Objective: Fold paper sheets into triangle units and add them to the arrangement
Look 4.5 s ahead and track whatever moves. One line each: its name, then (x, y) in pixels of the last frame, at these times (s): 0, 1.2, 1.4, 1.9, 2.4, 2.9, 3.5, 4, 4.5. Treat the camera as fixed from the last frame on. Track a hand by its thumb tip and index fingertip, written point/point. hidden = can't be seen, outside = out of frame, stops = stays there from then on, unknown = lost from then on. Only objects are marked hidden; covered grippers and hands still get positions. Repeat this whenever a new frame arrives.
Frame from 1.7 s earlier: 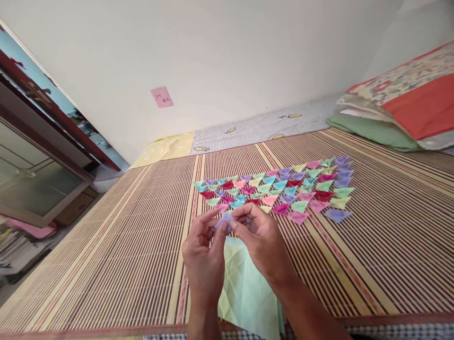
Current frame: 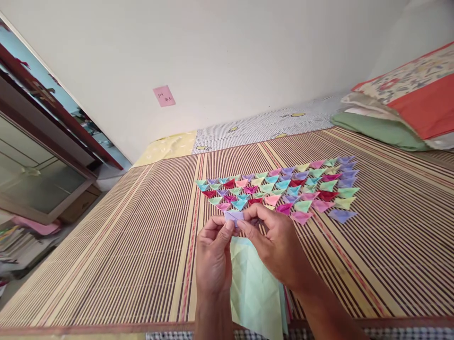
left hand: (234, 221)/(232, 227) (227, 225)/(227, 222) (229, 225)/(230, 220) (227, 224)/(226, 220) (230, 221)/(219, 216) (227, 221)/(229, 226) (229, 222)/(230, 225) (227, 222)/(229, 230) (227, 225)/(229, 236)
right hand: (240, 219)/(243, 228) (239, 224)/(235, 220) (241, 220)/(238, 225) (241, 221)/(237, 228) (238, 217)/(241, 220) (235, 219)/(237, 234) (239, 216)/(240, 235) (238, 221)/(238, 239) (238, 223)/(240, 240)

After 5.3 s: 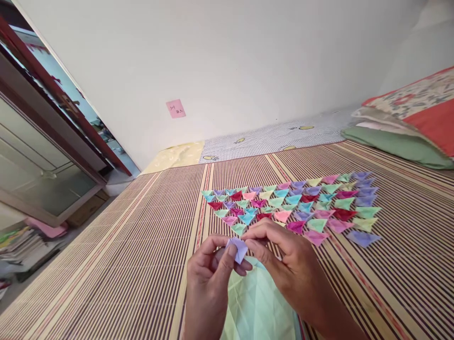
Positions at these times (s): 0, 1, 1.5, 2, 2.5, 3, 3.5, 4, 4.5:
lavender folded paper unit: (238, 249) (241, 249) (238, 246) (243, 245) (248, 242) (242, 247) (240, 242) (239, 245) (229, 249)
left hand: (236, 243)/(240, 248) (243, 242)/(244, 251) (242, 243)/(237, 244) (240, 250)/(244, 247) (247, 246)/(252, 245) (240, 242)/(245, 243) (224, 238)/(233, 238) (234, 240)/(235, 238) (225, 240)/(225, 248)
right hand: (250, 237)/(244, 248) (252, 233)/(250, 249) (255, 237)/(252, 249) (259, 238)/(252, 243) (266, 234)/(258, 235) (251, 243)/(242, 250) (255, 240)/(248, 249) (250, 241)/(243, 250) (239, 256)/(235, 268)

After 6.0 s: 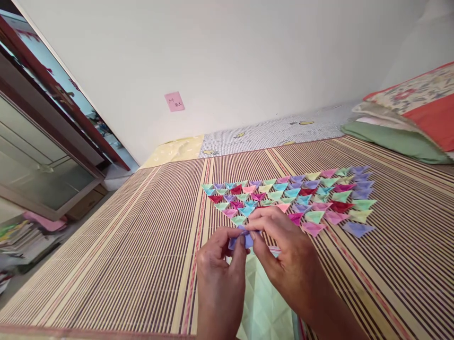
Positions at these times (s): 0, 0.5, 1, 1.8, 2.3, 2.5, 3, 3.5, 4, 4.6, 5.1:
lavender folded paper unit: (243, 239) (241, 240) (250, 233) (240, 238) (245, 237) (247, 235) (321, 228) (288, 227) (286, 227) (286, 229) (276, 237)
left hand: (244, 234)/(251, 236) (243, 237)/(254, 235) (245, 237)/(261, 235) (237, 233)/(245, 239) (242, 232)/(251, 233) (248, 233)/(251, 232) (212, 222)/(208, 211) (222, 226)/(221, 220) (226, 225)/(225, 220) (234, 224)/(233, 221) (242, 212)/(266, 218)
right hand: (257, 229)/(246, 234) (255, 232)/(244, 237) (259, 226)/(255, 233) (252, 231)/(245, 239) (255, 232)/(249, 240) (256, 231)/(251, 238) (326, 223)/(322, 228) (293, 220)/(290, 227) (292, 221)/(287, 224) (289, 222)/(285, 227) (287, 230)/(276, 237)

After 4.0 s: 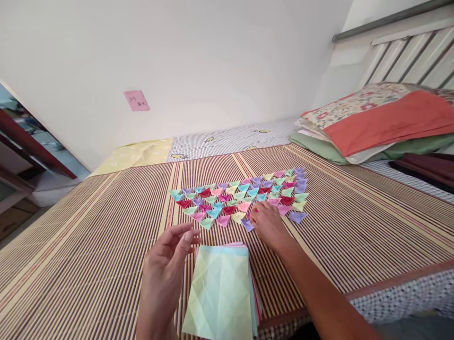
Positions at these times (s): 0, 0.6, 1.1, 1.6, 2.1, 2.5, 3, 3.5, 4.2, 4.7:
lavender folded paper unit: (249, 225) (248, 226) (235, 235) (249, 225) stops
pale green paper sheet: (219, 290) (219, 290) (219, 290) (219, 290) (219, 290) (219, 290) (219, 290) (217, 298) (214, 228) (206, 240)
left hand: (191, 231)/(190, 226) (198, 229)/(199, 226) (207, 217)/(229, 219) (171, 230)/(174, 225) (169, 232)/(173, 227) (170, 233)/(173, 228) (140, 241)/(139, 236) (134, 245)/(132, 242) (155, 230)/(167, 227) (193, 241)/(179, 217)
right hand: (253, 218)/(250, 221) (251, 220)/(248, 225) (245, 227)/(237, 235) (252, 218)/(250, 223) (252, 218)/(250, 222) (251, 219)/(248, 223) (282, 234)/(277, 233) outside/(221, 289) (232, 218)/(223, 219) (220, 228)/(217, 241)

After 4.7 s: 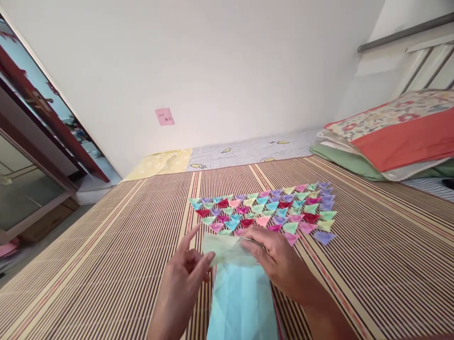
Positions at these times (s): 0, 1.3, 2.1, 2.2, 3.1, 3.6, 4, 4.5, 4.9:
pale green paper sheet: (231, 250) (215, 235) (217, 235) (213, 238) (215, 243) (216, 236) (211, 243) stops
left hand: (215, 250)/(201, 225) (202, 244)/(196, 240) (221, 243)/(212, 244) (224, 240)/(216, 236) (213, 236)/(203, 224) (199, 233)/(197, 223) (218, 236)/(208, 225) (211, 235)/(196, 223) (214, 235)/(194, 221)
right hand: (242, 240)/(239, 253) (239, 227)/(240, 237) (242, 233)/(252, 249) (241, 234)/(252, 251) (239, 232)/(240, 238) (243, 228)/(241, 234) (237, 234)/(239, 227) (240, 232)/(243, 232) (240, 230)/(244, 236)

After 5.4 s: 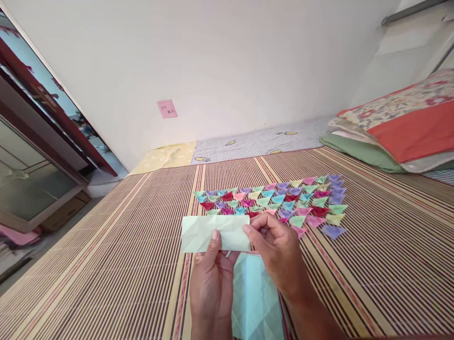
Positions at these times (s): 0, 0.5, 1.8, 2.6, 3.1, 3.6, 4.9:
pale green paper sheet: (216, 233) (219, 231) (221, 237) (222, 233) (224, 231) (221, 234) (233, 232)
left hand: (222, 229)/(206, 213) (214, 234)/(211, 218) (225, 234)/(214, 213) (234, 233)/(219, 213) (236, 232)/(217, 210) (230, 231)/(213, 213) (243, 240)/(244, 240)
right hand: (245, 224)/(251, 237) (248, 225)/(255, 231) (246, 240)/(237, 246) (247, 227)/(254, 241) (249, 226)/(256, 240) (248, 227)/(253, 234) (245, 233)/(251, 243)

